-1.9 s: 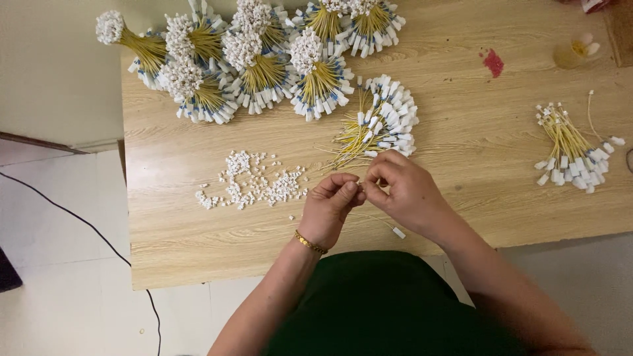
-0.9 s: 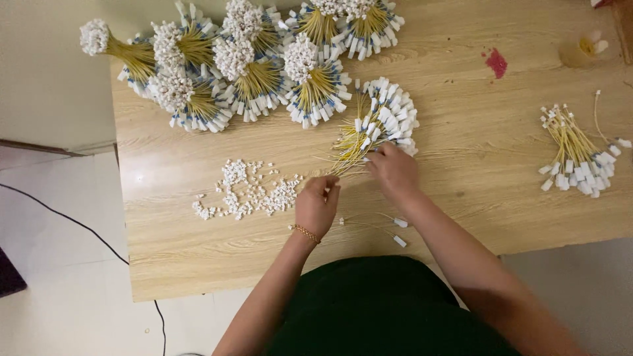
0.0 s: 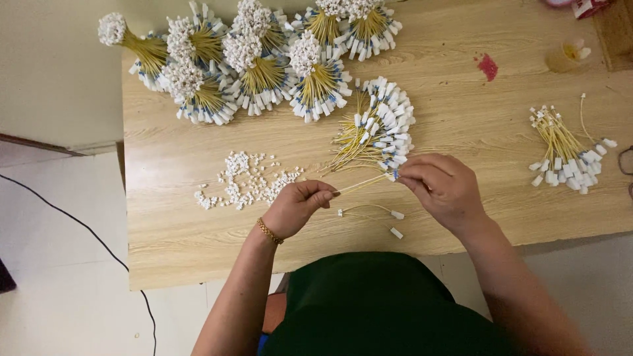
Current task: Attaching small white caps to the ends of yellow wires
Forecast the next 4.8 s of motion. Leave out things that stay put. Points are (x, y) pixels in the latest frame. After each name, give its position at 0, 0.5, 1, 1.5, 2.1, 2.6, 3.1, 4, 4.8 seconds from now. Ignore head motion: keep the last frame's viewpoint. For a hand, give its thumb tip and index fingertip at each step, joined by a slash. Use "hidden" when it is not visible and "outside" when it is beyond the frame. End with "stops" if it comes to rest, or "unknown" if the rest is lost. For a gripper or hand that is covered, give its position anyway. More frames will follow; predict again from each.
yellow wire with white connector: (366, 182) (350, 201) (369, 192) (380, 180) (379, 183) (378, 182) (377, 182) (372, 175) (375, 181)
left hand: (332, 195)/(336, 193) (339, 216)/(338, 215) (314, 186)/(309, 181) (310, 178)/(303, 178) (338, 174)/(342, 168) (341, 179)/(347, 172) stops
right hand: (400, 175)/(401, 173) (365, 209)/(361, 202) (357, 193)/(357, 191) (360, 183)/(360, 181) (357, 178)/(361, 178) (358, 178)/(362, 180) (356, 179)/(360, 182) (353, 172)/(348, 169) (356, 176)/(361, 179)

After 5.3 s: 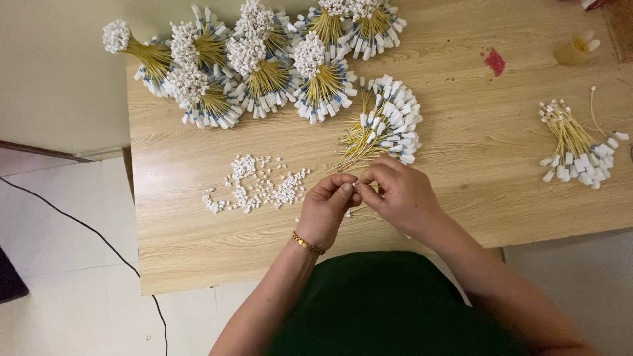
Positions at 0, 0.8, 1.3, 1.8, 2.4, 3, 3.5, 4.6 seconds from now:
yellow wire with white connector: (381, 188) (373, 202) stops
yellow wire with white connector: hidden hidden (355, 138) (385, 157) (372, 193) (386, 182) (394, 180) (396, 174)
left hand: (350, 185)/(354, 180) (342, 208)/(342, 202) (342, 162)/(336, 145) (361, 164)/(366, 162) (361, 196)/(359, 198) (330, 190)/(328, 184) (313, 170)/(311, 167) (355, 173)/(365, 165)
right hand: (360, 184)/(364, 186) (366, 127)/(356, 131) (369, 118)/(361, 124) (408, 155)/(400, 148) (365, 197)/(364, 197) (367, 182)/(367, 184) (374, 180)/(375, 180) (374, 176)/(374, 173)

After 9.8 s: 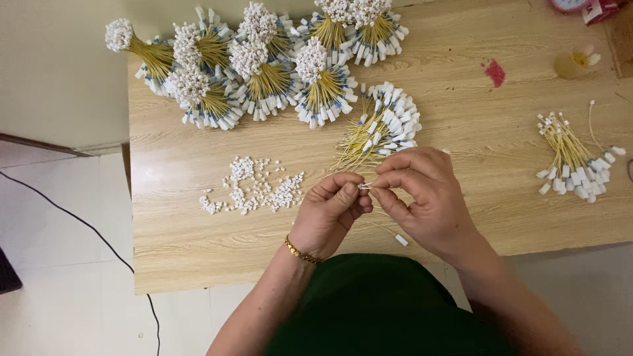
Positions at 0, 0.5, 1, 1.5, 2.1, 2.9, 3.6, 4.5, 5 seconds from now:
yellow wire with white connector: (401, 176) (404, 175) (404, 179) (377, 199) (370, 208) stops
yellow wire with white connector: hidden hidden hidden hidden (352, 162) (383, 173) (371, 182) (380, 189) (387, 177)
left hand: (353, 185)/(360, 181) (354, 187)/(360, 181) (356, 186)/(362, 182) (354, 200)/(356, 196) (335, 209)/(336, 203) (378, 176)/(382, 171) (357, 190)/(354, 190) (304, 175)/(301, 170) (326, 172)/(322, 166)
right hand: (375, 185)/(379, 187) (375, 184)/(381, 187) (372, 182)/(377, 189) (364, 200)/(366, 197) (370, 148)/(363, 144) (395, 171)/(383, 133) (358, 183)/(357, 186) (361, 188)/(361, 187) (364, 181)/(367, 176)

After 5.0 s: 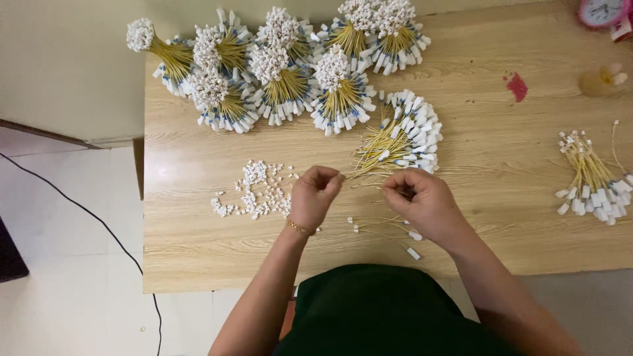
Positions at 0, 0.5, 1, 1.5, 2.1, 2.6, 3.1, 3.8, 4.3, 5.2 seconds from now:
yellow wire with white connector: (407, 191) (412, 191) (427, 180) (446, 166) (456, 157) (456, 161) (441, 184) (435, 193) (466, 214) (443, 204)
small white cap: hidden (378, 189) (389, 176) (404, 168) (412, 158) (408, 167) (393, 183) (395, 194) (373, 180) (397, 201)
left hand: (342, 181)/(339, 174) (373, 194)/(370, 183) (387, 180)/(387, 169) (400, 172)/(401, 162) (407, 160)/(409, 152) (405, 169)/(406, 160) (389, 187)/(391, 178) (392, 194)/(392, 189) (368, 182)/(368, 178) (392, 203)/(395, 195)
right hand: (383, 194)/(386, 188) (395, 197)/(392, 193) (412, 177)/(415, 178) (434, 165)/(437, 169) (446, 149)/(447, 156) (440, 160)/(443, 168) (419, 192)/(423, 199) (414, 203)/(420, 208) (439, 217)/(446, 222) (424, 210)/(427, 218)

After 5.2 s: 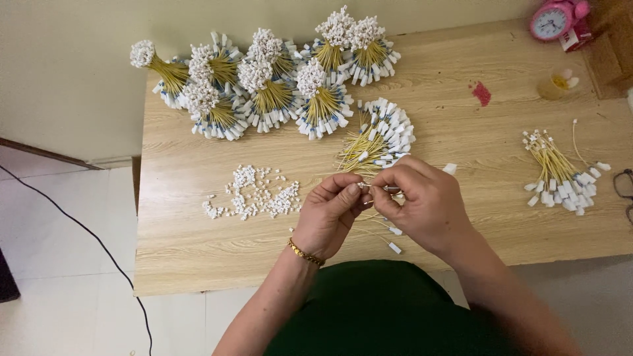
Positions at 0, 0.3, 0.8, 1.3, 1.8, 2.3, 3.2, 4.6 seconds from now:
yellow wire with white connector: (403, 186) (401, 189) (393, 193) (395, 186) (398, 183) (401, 185) (365, 218) (365, 218)
yellow wire with white connector: hidden hidden hidden hidden hidden hidden (355, 147) (365, 182)
left hand: (356, 186)/(359, 179) (362, 191)/(362, 185) (347, 185)/(350, 178) (351, 186)/(353, 179) (353, 189)/(355, 180) (355, 190)/(356, 183) (332, 220)/(333, 215) (329, 196)/(328, 193)
right hand: (375, 182)/(377, 188) (372, 188)/(374, 190) (366, 192)/(363, 193) (369, 185)/(373, 189) (373, 181)/(375, 189) (374, 184)/(374, 191) (360, 134)/(361, 135) (405, 173)/(405, 169)

